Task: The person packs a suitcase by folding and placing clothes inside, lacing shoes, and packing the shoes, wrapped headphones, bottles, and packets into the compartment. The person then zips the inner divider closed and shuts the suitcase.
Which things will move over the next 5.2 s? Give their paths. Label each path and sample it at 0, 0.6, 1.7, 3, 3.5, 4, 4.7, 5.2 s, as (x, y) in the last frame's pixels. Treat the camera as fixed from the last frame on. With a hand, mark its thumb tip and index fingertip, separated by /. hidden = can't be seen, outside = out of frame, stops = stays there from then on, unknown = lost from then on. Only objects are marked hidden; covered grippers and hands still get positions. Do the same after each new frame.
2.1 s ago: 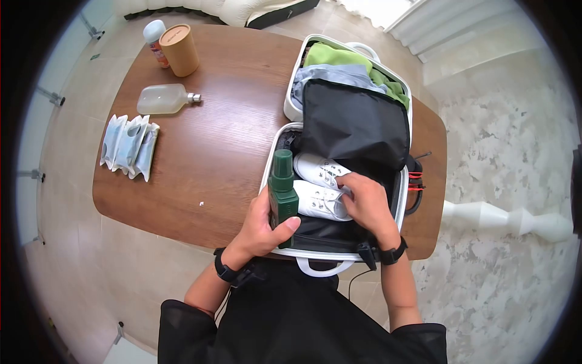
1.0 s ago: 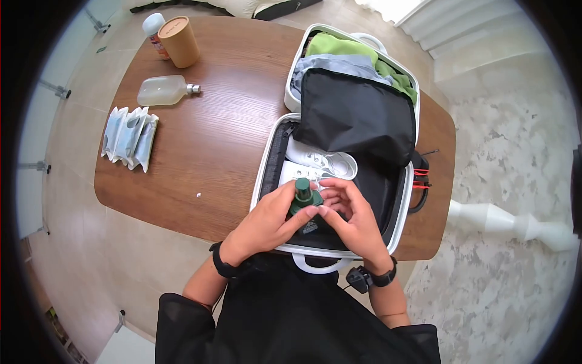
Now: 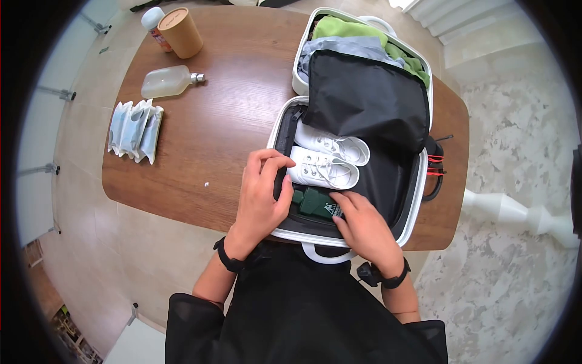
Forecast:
dark green bottle: (318, 203) (322, 205) (335, 204) (335, 204) (335, 204) (335, 204) hidden hidden
frosted glass perfume bottle: (169, 82) (169, 82) (180, 80) (340, 227) (379, 221) (345, 213) (320, 207) (324, 206)
left hand: (286, 178)/(289, 165) (275, 174)/(278, 165) (174, 87)/(186, 64) (318, 256)/(327, 195) (296, 225)/(301, 216) (295, 231)/(300, 219) (297, 227)/(300, 216) (297, 221)/(300, 205)
right hand: (337, 218)/(335, 196) (322, 224)/(325, 198) (373, 221)/(375, 218) (353, 254)/(361, 208) (388, 239)/(401, 204) (362, 235)/(367, 195) (332, 234)/(339, 195) (339, 230)/(346, 195)

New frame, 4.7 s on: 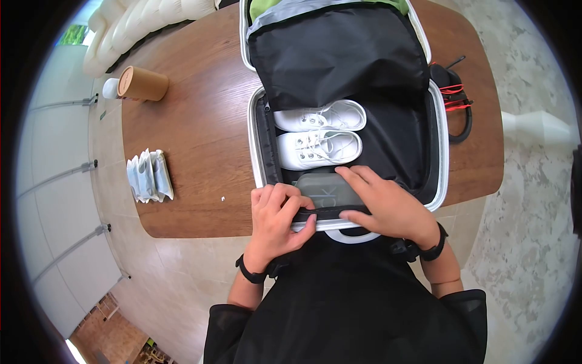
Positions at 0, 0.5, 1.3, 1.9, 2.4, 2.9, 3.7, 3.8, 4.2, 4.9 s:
black headphones wrapped in red cable: (454, 100) (454, 100) (454, 100) (454, 100) (454, 100) (454, 109) (419, 173) (414, 166) (419, 193) (419, 195)
left hand: (310, 217)/(307, 207) (307, 211)/(302, 196) (313, 211)/(314, 191) (303, 221)/(301, 201) (313, 196)/(318, 182) (346, 199)/(357, 191) (361, 216)/(371, 212) (360, 216)/(371, 211) (377, 222)/(404, 200) (386, 232)/(401, 213)
right hand: (347, 216)/(343, 171) (354, 210)/(351, 169) (364, 202)/(364, 174) (455, 176)/(456, 167) (469, 120)/(480, 100) (474, 117)/(473, 110) (451, 169)/(449, 159) (446, 162)/(446, 153) (447, 186)/(442, 178) (456, 198)/(450, 155)

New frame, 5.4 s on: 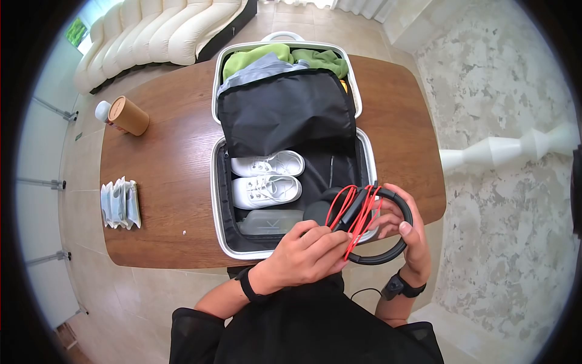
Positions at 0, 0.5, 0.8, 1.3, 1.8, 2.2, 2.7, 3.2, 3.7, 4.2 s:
black headphones wrapped in red cable: (356, 217) (347, 201) (345, 197) (340, 194) (338, 196) (337, 197) (336, 195) (329, 191) stops
left hand: (340, 256)/(348, 241) (324, 232)/(333, 213) (324, 229)/(331, 205) (312, 222)/(316, 198) (319, 236)/(314, 231) (323, 239)/(316, 235) (328, 242)/(321, 239) stops
right hand: (401, 224)/(388, 184) (373, 212)/(374, 181) (370, 213)/(378, 181) (359, 215)/(376, 184) (347, 223)/(373, 181) (356, 237)/(372, 180) (349, 239)/(368, 179) (343, 235)/(363, 176) (348, 229)/(359, 176) (348, 216)/(357, 192)

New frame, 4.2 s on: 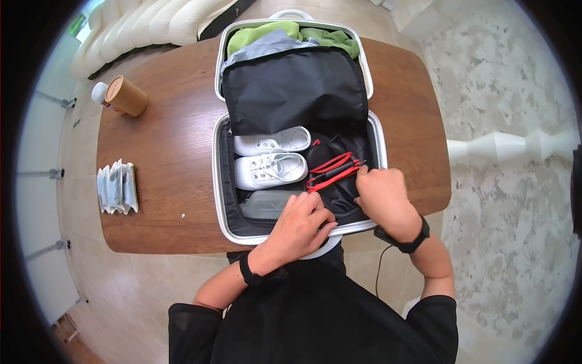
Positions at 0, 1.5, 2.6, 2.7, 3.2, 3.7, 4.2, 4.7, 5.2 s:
light blue wipes packet: (131, 187) (131, 187) (172, 136) (266, 136) (350, 136) (342, 134) stops
left hand: (332, 226)/(330, 222) (276, 219)/(275, 214) (174, 158)/(161, 128) (252, 160)/(257, 120) (340, 145)/(355, 124) (318, 149)/(325, 133) (329, 161)/(328, 130) (344, 175)/(338, 145) (195, 148)/(190, 142)
right hand: (355, 200)/(366, 176) (368, 180)/(366, 161) (396, 179)/(395, 177) (394, 179)/(393, 177) (392, 181)/(392, 179) stops

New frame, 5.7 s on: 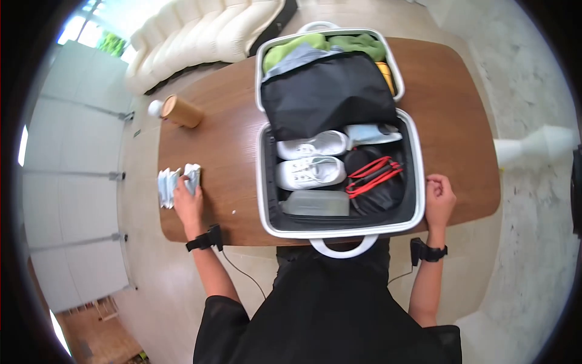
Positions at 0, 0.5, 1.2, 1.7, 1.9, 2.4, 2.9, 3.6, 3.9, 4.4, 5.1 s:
light blue wipes packet: (192, 177) (289, 165) (386, 192) (378, 196) (377, 197) (378, 197) (377, 196) (381, 200) stops
light blue wipes packet: (174, 187) (174, 187) (174, 187) (174, 187) (174, 187) (174, 187) (174, 187) (174, 182) (182, 178) (235, 179) (230, 169)
light blue wipes packet: (164, 188) (164, 188) (164, 188) (164, 188) (164, 188) (164, 188) (164, 188) (165, 181) (171, 176) (227, 166) (398, 155)
left hand: (197, 187)/(185, 177) (278, 188)/(273, 161) (376, 209)/(389, 188) (365, 217)/(369, 197) (363, 225)/(367, 201) (378, 238)/(367, 197) (364, 228)/(365, 201) (181, 178)/(155, 173) (192, 178)/(173, 164) (239, 189)/(236, 161) (395, 175)/(410, 138)

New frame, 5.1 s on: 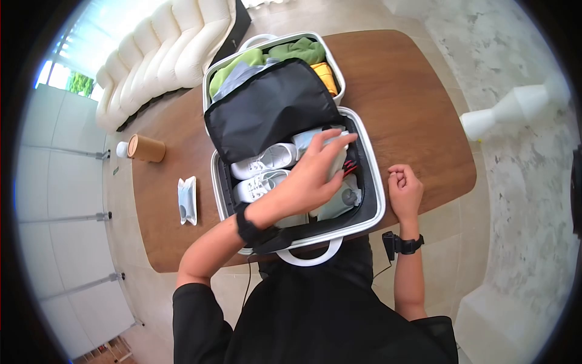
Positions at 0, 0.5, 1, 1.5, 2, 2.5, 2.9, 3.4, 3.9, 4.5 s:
light blue wipes packet: (336, 157) (349, 162) (346, 158) (346, 151) (345, 147) (338, 151) (342, 151) (350, 158) (349, 155) (346, 150)
left hand: (341, 177)/(349, 136) (332, 210)/(360, 172) (335, 199)/(358, 168) (338, 190)/(360, 154) (328, 174)/(358, 142) (330, 185)/(351, 155) (342, 185)/(354, 155) (353, 187)/(349, 158) (349, 190)/(352, 161) (353, 200)/(353, 157)

